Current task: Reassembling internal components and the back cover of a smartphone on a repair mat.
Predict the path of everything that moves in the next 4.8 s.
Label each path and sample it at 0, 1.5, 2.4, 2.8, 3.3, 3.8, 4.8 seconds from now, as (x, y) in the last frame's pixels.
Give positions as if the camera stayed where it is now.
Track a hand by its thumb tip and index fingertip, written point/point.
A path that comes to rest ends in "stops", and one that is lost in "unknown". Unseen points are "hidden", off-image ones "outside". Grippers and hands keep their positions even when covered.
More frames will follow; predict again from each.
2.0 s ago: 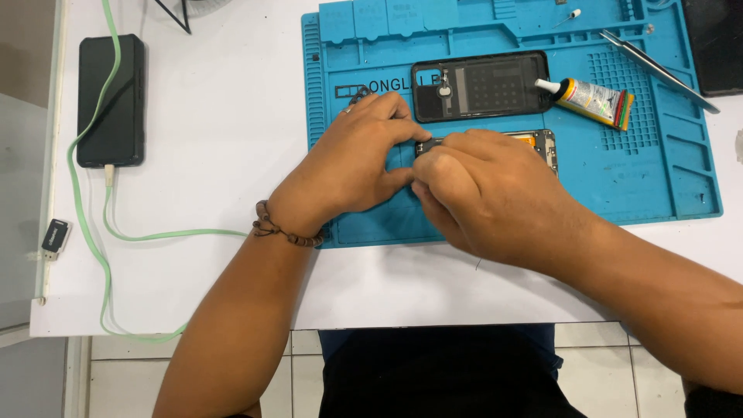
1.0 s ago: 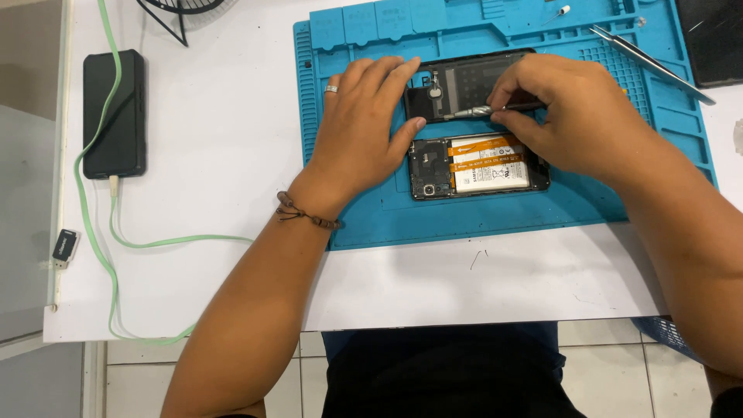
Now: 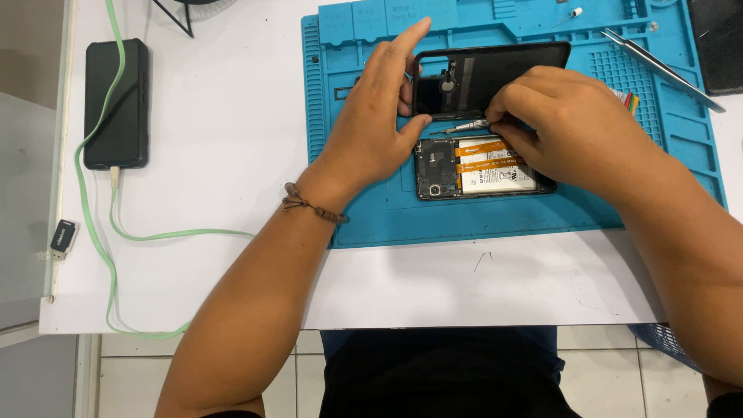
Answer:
black phone back cover: (488, 79) (522, 62) (513, 71) (500, 78) (500, 77) (491, 84) (486, 82)
small black camera lens cover: (360, 92) (360, 92) (402, 99) (408, 106) (411, 104) (426, 115) (427, 113)
left hand: (428, 118)/(425, 25) (359, 88)/(363, 44) (392, 92)/(404, 80) (399, 109)/(412, 88) (400, 101)/(404, 87) (409, 115)/(418, 95) (414, 106)/(421, 82)
right hand: (499, 125)/(498, 118) (532, 108)/(548, 27) (505, 117)/(536, 40) (498, 122)/(525, 47) (496, 123)/(524, 45) (491, 131)/(515, 52) (487, 126)/(511, 58)

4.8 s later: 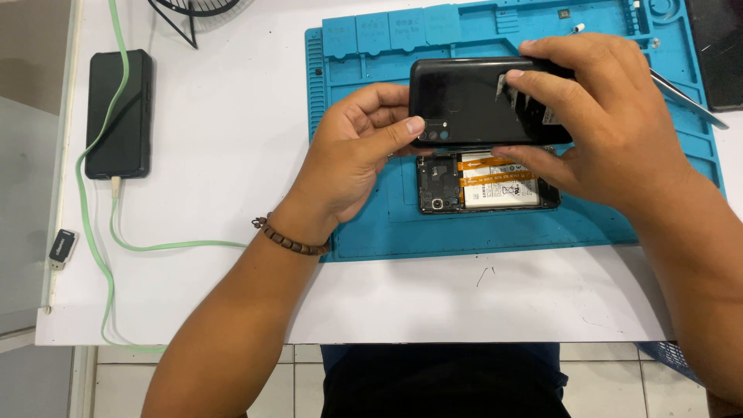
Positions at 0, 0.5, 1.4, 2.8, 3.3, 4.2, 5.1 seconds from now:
black phone back cover: (495, 102) (493, 104) (487, 124) (472, 132) (471, 133) (532, 55) (532, 55)
fingerprint sensor with flex cable: hidden hidden hidden hidden hidden (459, 129) (504, 143)
left hand: (420, 123)/(427, 98) (418, 123)/(419, 92) (429, 129)/(427, 104) (448, 138)/(454, 126) (436, 128)/(446, 126) (450, 131)/(459, 156) (415, 132)/(433, 113)
right hand: (493, 142)/(519, 76) (488, 151)/(515, 82) (478, 169)/(462, 118) (483, 177)/(459, 115) (483, 178)/(456, 115) (455, 137)/(462, 118) (516, 143)/(508, 125)

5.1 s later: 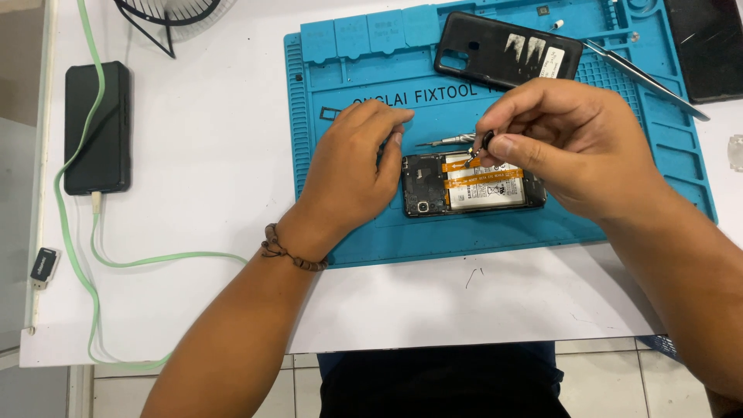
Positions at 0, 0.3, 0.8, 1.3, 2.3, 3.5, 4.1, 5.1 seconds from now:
fingerprint sensor with flex cable: (484, 144) (480, 151) (480, 179) (480, 191) (470, 172) (439, 189) (435, 190) (441, 186)
left hand: (396, 136)/(413, 116) (403, 135)/(417, 120) (445, 181)/(446, 169) (440, 187)/(446, 183) (459, 183)/(450, 161) (414, 213)/(417, 223) (420, 216)/(416, 227) (369, 137)/(364, 121)
right hand: (495, 144)/(487, 125) (487, 154)/(483, 129) (495, 169)/(499, 185) (505, 195)/(495, 202) (488, 165)/(494, 163) (445, 188)/(437, 183) (443, 192)/(436, 184) (449, 188)/(442, 185)

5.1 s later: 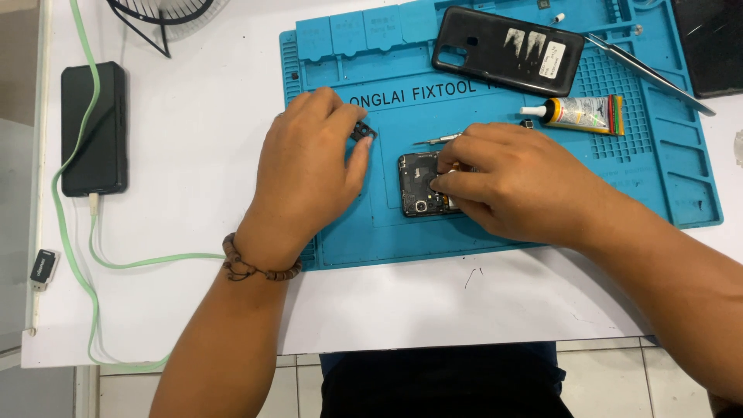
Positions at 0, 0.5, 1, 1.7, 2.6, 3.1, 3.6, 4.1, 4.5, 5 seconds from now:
small black camera lens cover: (362, 131) (361, 140) (429, 173) (433, 190) (426, 203) (425, 206) hidden hidden hidden (434, 198)
left hand: (366, 137)/(361, 120) (360, 147)/(356, 132) (417, 178)/(413, 182) (449, 196)/(440, 189) (425, 217)/(415, 207) (423, 219)/(415, 211) (427, 205)/(423, 211) (433, 216)/(424, 212) stops
right hand: (447, 188)/(440, 185) (447, 184)/(440, 172) (446, 188)/(436, 161) (447, 183)/(441, 173) (456, 159)/(455, 148) (453, 163)/(457, 153) (458, 157)/(460, 147) (529, 106)/(543, 35) (528, 96)/(546, 30) (516, 96)/(538, 24)

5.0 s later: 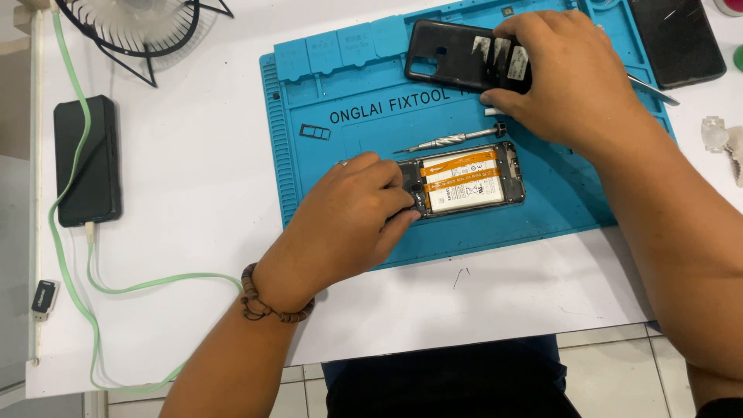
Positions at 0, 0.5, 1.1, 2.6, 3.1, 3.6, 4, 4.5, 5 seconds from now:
black phone back cover: (476, 59) (493, 23) (454, 179) (453, 186) (451, 183) (438, 152) (434, 148) (433, 181) (450, 143)
smartphone body with battery: (457, 181) (457, 181) (457, 181) (453, 190) (452, 187) (438, 157) (433, 154) (432, 188) (456, 171)
left hand: (415, 216)/(406, 212) (413, 202)/(411, 186) (379, 191)/(396, 147) (397, 221)/(393, 189) (381, 201)/(388, 216) (401, 170)/(401, 146) (396, 166)/(401, 148) (427, 190)/(411, 195) (412, 174)/(421, 147)
right hand: (489, 98)/(502, 29) (504, 68)/(533, 4) (492, 214)/(470, 148) (482, 219)/(455, 152) (483, 207)/(470, 167) (471, 165)/(459, 136) (467, 158)/(463, 136) (445, 193)/(446, 177) (488, 152)/(484, 124)

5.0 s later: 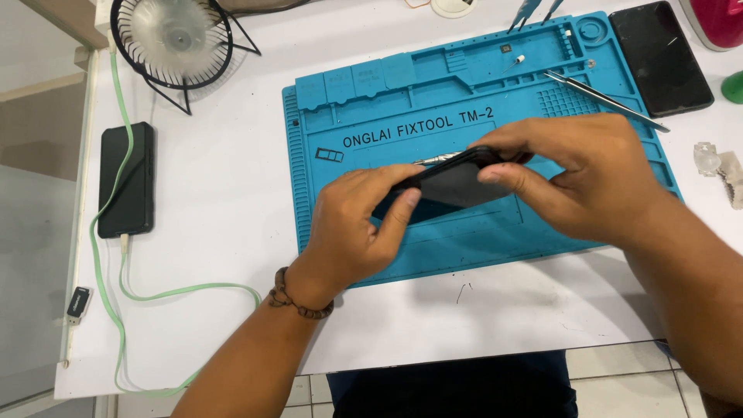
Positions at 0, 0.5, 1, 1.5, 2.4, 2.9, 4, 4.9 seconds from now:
black phone back cover: (447, 166) (448, 203) (432, 206) (429, 209) (421, 198) (429, 193) (428, 197) (449, 191)
smartphone body with battery: (447, 189) (449, 209) (432, 211) (429, 215) (421, 204) (426, 206) (428, 201) (449, 196)
left hand: (414, 193)/(422, 170) (437, 216)/(435, 208) (422, 223)/(422, 200) (417, 229)/(415, 209) (417, 201)/(421, 196) (417, 215)/(417, 183) (424, 203)/(417, 209) (438, 208)/(431, 189)
right hand: (482, 174)/(478, 150) (454, 209)/(451, 196) (446, 223)/(438, 197) (449, 222)/(433, 197) (430, 208)/(426, 194) (439, 208)/(440, 189) (433, 207)/(432, 188) (454, 206)/(460, 180)

